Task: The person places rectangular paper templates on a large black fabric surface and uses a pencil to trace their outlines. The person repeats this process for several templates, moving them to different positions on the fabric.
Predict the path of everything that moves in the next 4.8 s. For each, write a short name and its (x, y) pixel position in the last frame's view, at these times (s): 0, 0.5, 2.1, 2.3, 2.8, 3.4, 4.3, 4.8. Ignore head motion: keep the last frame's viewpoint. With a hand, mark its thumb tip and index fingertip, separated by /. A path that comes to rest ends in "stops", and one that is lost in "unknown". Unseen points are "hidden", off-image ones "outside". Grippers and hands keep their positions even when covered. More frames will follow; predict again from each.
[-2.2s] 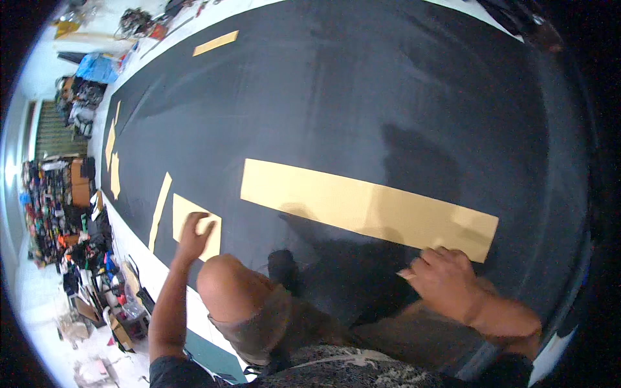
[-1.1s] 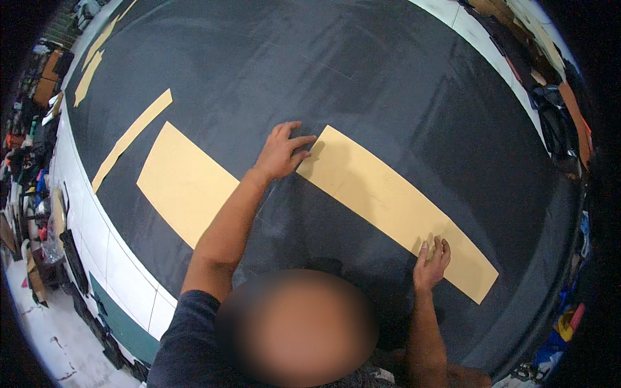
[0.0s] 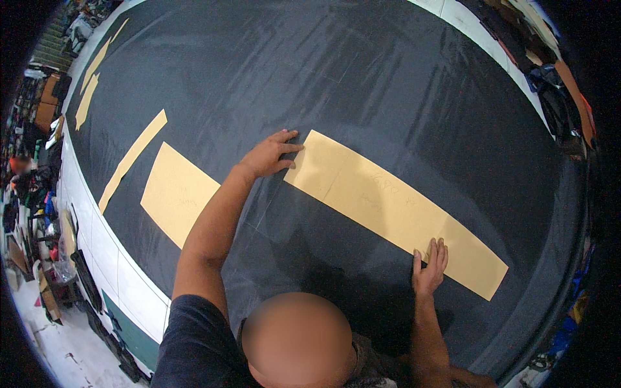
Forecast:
long wide tan paper template: (396, 210) (395, 210) (395, 219) (399, 221) (398, 223) (393, 218) (390, 222) (390, 222)
left hand: (291, 166)/(302, 145) (290, 166)/(300, 146) (279, 165)/(288, 145) (279, 166)/(290, 145) (280, 167)/(294, 145) (345, 185)/(327, 148) (355, 191)/(328, 149) (353, 183)/(328, 145)
right hand: (417, 253)/(434, 239) (416, 253)/(433, 240) (415, 254)/(428, 240) (416, 254)/(428, 242) (416, 254)/(428, 242) (421, 255)/(432, 242) (337, 128)/(336, 130) (321, 133)/(322, 129)

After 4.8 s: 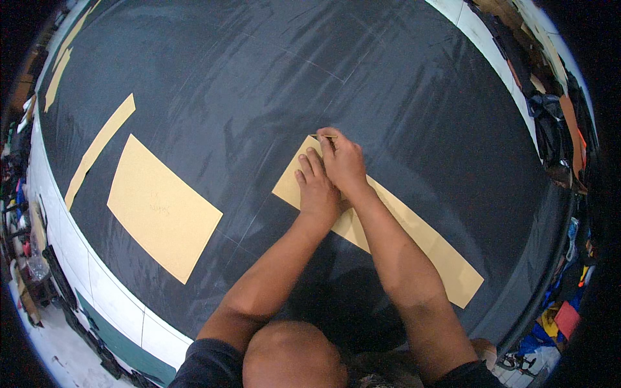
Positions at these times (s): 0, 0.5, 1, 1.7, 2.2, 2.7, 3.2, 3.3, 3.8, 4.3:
thin yellow pencil: (322, 136) (358, 166) (395, 194) (415, 216) (438, 238) (436, 236) (423, 255) (418, 255) (387, 343) outside
left hand: (349, 192)/(325, 149) (345, 198)/(322, 155) (342, 202)/(324, 150) (338, 199)/(334, 151) (338, 201)/(332, 149) (334, 199)/(330, 149) (328, 194)/(325, 144) (325, 189)/(319, 141) (304, 116)/(309, 90) (320, 64)/(325, 50)
right hand: (322, 136)/(321, 131) (351, 164)/(352, 159) (385, 192)/(385, 186) (411, 216)/(411, 211) (437, 235)/(436, 234) (433, 234)/(434, 233) (415, 253)/(423, 247) (411, 252)/(420, 247) (481, 289)/(485, 286) (361, 378)/(361, 382)

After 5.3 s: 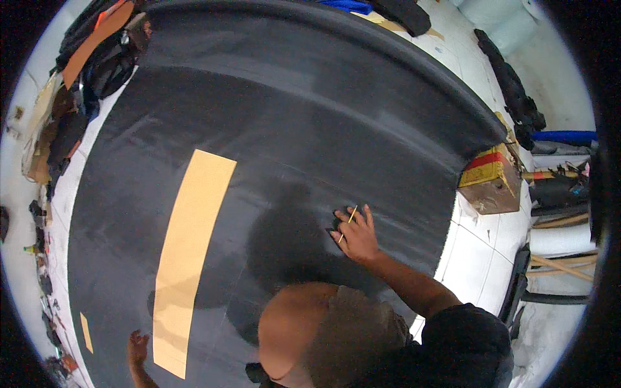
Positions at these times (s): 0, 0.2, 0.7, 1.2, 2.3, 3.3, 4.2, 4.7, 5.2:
long wide tan paper template: (184, 254) (184, 254) (184, 254) (184, 254) (188, 240) (186, 248) (184, 253) (183, 253) (188, 243)
thin yellow pencil: (347, 224) (307, 218) (257, 196) (263, 189) (231, 187) (245, 168) (247, 164) (246, 165) (242, 168)
left hand: (146, 339)/(139, 331) (150, 341)/(141, 332) (154, 333)/(144, 327) (203, 279)/(188, 273) (201, 268)/(185, 260) (196, 276)/(180, 273) stops
right hand: (332, 236)/(341, 232) (299, 231)/(308, 225) (251, 212)/(253, 203) (254, 204)/(256, 196) (225, 201)/(220, 186) (234, 181)/(233, 167) (238, 177)/(236, 161) (236, 178)/(234, 163) (233, 182)/(232, 166)

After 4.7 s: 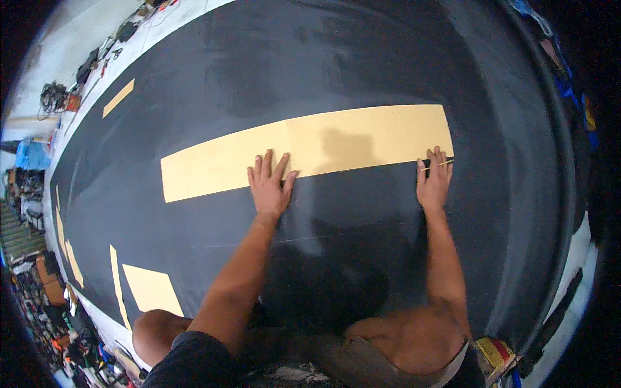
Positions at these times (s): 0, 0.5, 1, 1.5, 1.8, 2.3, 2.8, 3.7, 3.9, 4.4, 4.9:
thin yellow pencil: (437, 166) (433, 164) (430, 164) (439, 162) (439, 164) (440, 159) (359, 125) (310, 115) (326, 113) (344, 112) (366, 134)
left hand: (295, 173)/(286, 155) (294, 175)/(282, 155) (293, 176)/(281, 153) (303, 171)/(292, 145) (308, 176)/(296, 149) (308, 174)/(297, 139) (306, 175)/(300, 137) (308, 173)/(308, 135) (310, 173)/(315, 132) (308, 178)/(318, 132) (297, 177)/(310, 131)
right hand: (421, 162)/(430, 151) (417, 162)/(427, 151) (415, 163)/(425, 152) (422, 162)/(431, 150) (424, 163)/(432, 152) (425, 160)/(433, 149) (364, 115)/(359, 112) (309, 115)/(311, 112) (326, 112)/(328, 110) (347, 110)/(348, 109) (399, 137)/(399, 129)

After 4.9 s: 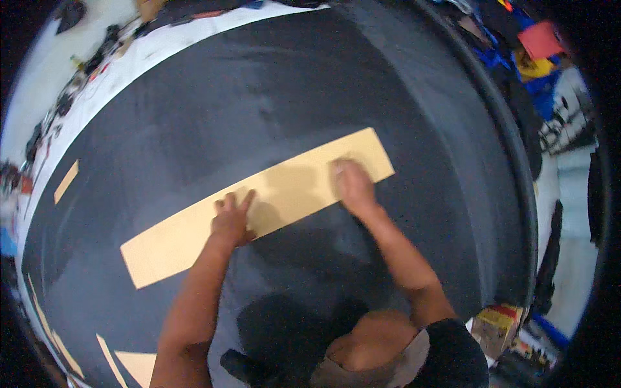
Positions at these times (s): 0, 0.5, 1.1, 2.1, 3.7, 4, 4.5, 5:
thin yellow pencil: (304, 179) (331, 196) hidden (307, 150) (379, 127) (378, 134) (383, 136) (393, 167)
left hand: (250, 237)/(251, 190) (253, 229)/(249, 187) (355, 174)/(340, 172) (343, 195)/(337, 178) (342, 180)/(362, 153) (342, 181)/(363, 151) (343, 178)/(364, 152) (338, 183)/(364, 149)
right hand: (336, 173)/(334, 164) (331, 203)/(328, 189) (338, 212)/(337, 195) (305, 150)/(302, 151) (381, 125)/(379, 125) (379, 134)/(376, 131) (383, 139)/(381, 136) (395, 170)/(394, 165)

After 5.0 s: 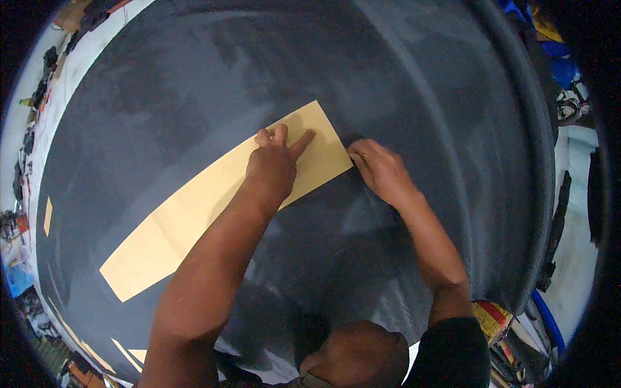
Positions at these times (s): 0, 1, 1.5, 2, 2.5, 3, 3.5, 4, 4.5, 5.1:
long wide tan paper template: (219, 195) (202, 194) (188, 215) (190, 211) (179, 221) (178, 220) (179, 225) (180, 228) (173, 234) (153, 248)
left hand: (279, 178)/(311, 129) (211, 241)/(217, 212) (152, 272)/(138, 261) (139, 268)/(126, 263) (136, 270)/(124, 263) (137, 268)/(124, 263) (138, 271)/(124, 265) stops
right hand: (355, 157)/(354, 150) (303, 262)/(296, 252) (193, 241)/(189, 218) (200, 245)/(204, 223) unknown

